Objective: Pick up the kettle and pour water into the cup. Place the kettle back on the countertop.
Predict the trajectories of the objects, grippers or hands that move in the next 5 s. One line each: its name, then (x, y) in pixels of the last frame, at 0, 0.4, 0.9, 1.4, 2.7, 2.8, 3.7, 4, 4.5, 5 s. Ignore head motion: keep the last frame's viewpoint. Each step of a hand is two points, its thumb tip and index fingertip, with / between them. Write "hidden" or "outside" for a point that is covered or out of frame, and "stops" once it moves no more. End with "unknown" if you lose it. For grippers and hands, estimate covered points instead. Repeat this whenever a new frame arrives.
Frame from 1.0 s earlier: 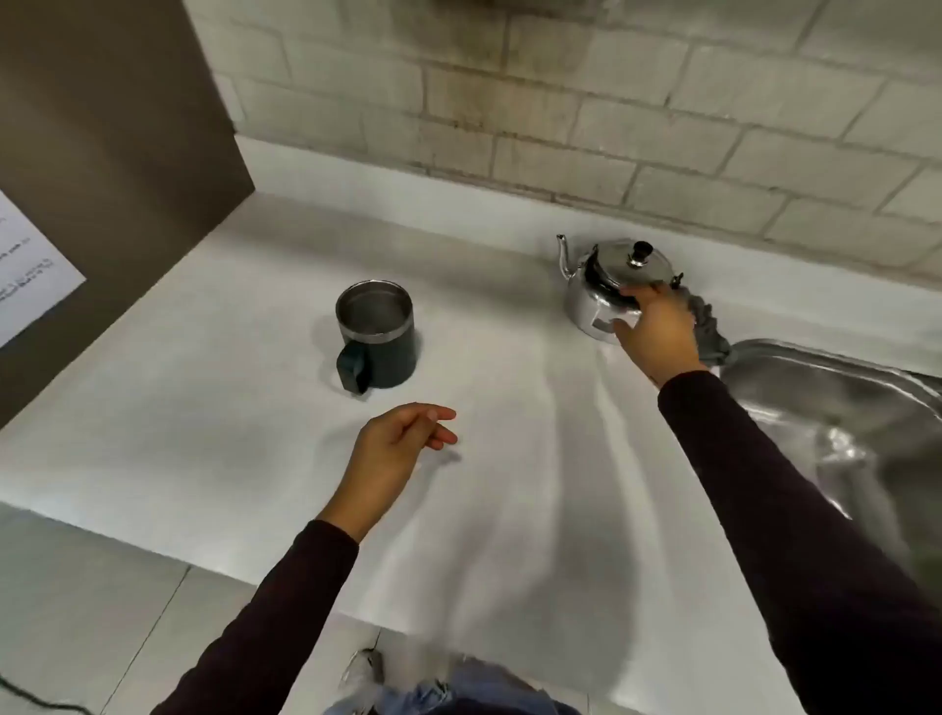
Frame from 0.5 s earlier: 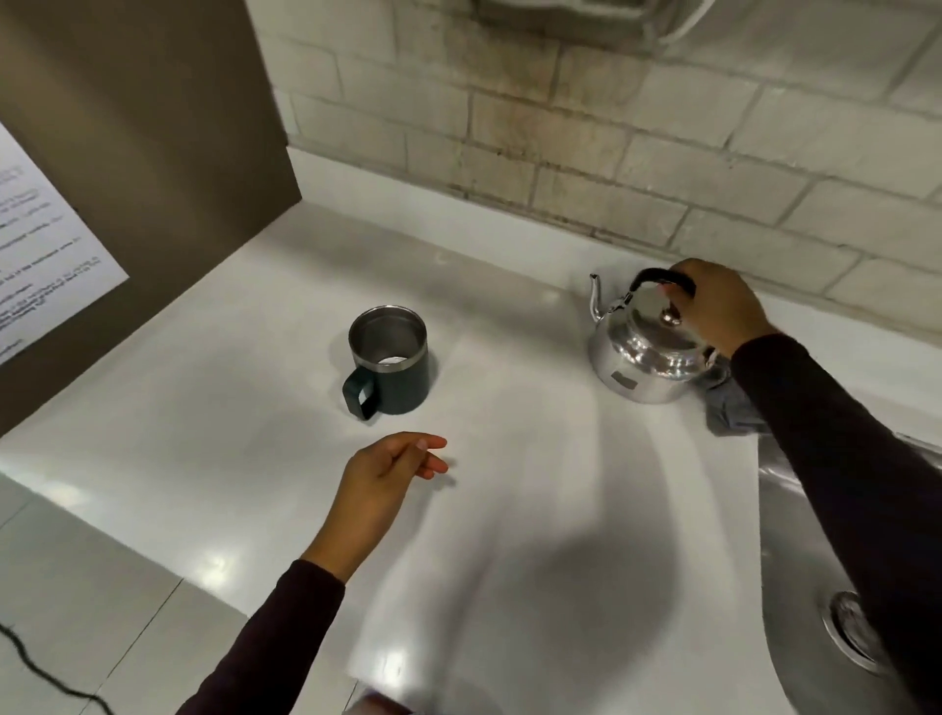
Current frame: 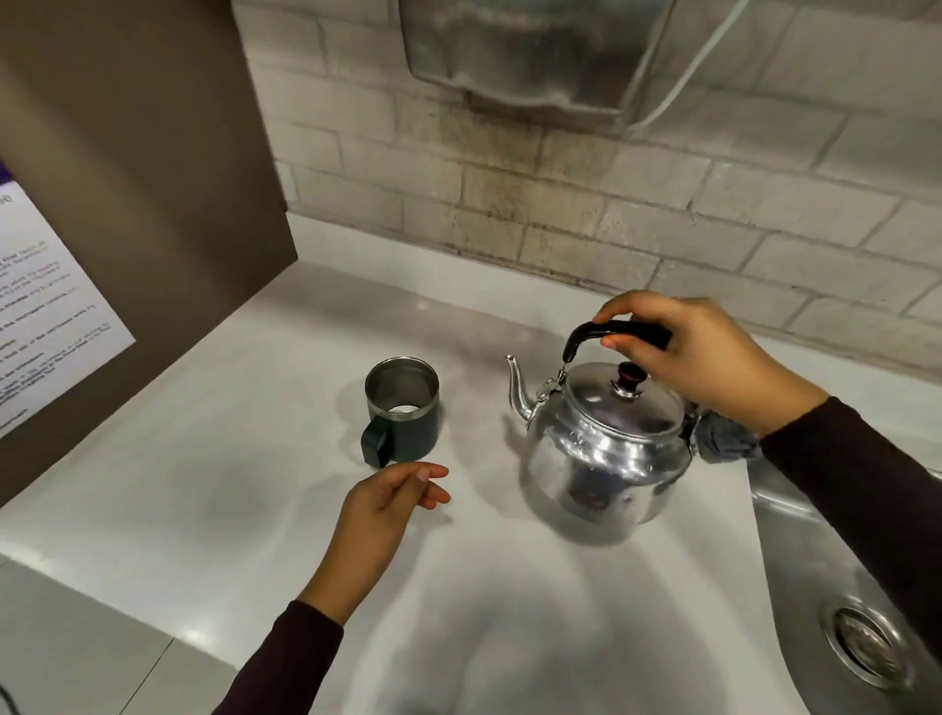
silver metal kettle: (606, 450) (575, 458) (542, 425) (555, 420) (581, 404) (580, 402) (581, 450) (633, 457) (643, 387) (630, 381)
left hand: (419, 468)/(447, 472) (379, 476)/(408, 480) (347, 467)/(376, 468) (342, 457)/(370, 458) (350, 454)/(377, 458) (351, 455)/(377, 458) (394, 465)/(421, 468) (449, 463)/(474, 469) (514, 454)/(543, 460) (521, 466)/(548, 474)
right hand: (605, 342)/(593, 320) (506, 357)/(488, 343) (448, 333)/(437, 325) (437, 332)/(433, 325) (437, 326)/(436, 315) (437, 323)/(437, 312) (540, 340)/(549, 321) (639, 342)/(659, 350) (664, 315)/(674, 315) (632, 368)/(636, 361)

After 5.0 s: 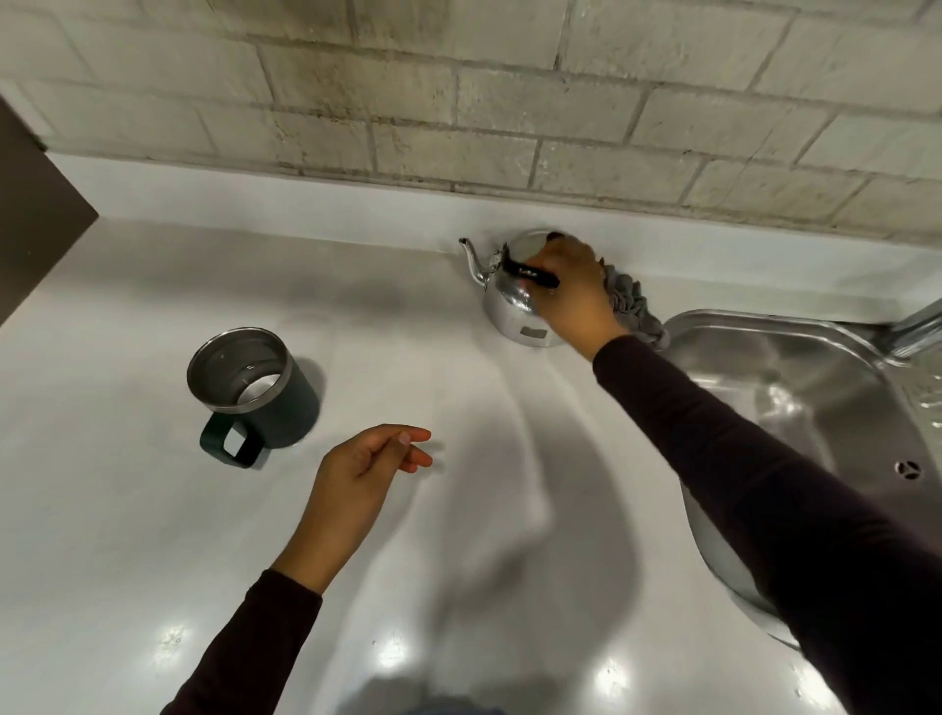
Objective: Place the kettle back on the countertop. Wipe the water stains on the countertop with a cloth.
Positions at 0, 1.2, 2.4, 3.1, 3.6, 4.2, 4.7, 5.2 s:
dark green steel mug: (253, 391) (253, 391) (143, 375) (136, 405) (225, 396) (248, 396) stops
gray cloth: (630, 304) (436, 449) (297, 411) (259, 421) (365, 488) (377, 505) (550, 464) (623, 313)
left hand: (401, 432)/(431, 435) (247, 459)/(281, 455) (124, 409)/(133, 442) (104, 449)/(123, 478) (208, 427)/(205, 463) (194, 450)/(184, 442) (355, 476)/(375, 494) (451, 443)/(475, 452)
right hand: (522, 282)/(526, 273) (415, 511)/(420, 505) (270, 442)/(270, 395) (219, 423)/(217, 408) (344, 514)/(341, 467) (356, 513)/(356, 486) (549, 450)/(554, 430) (624, 298)/(634, 300)

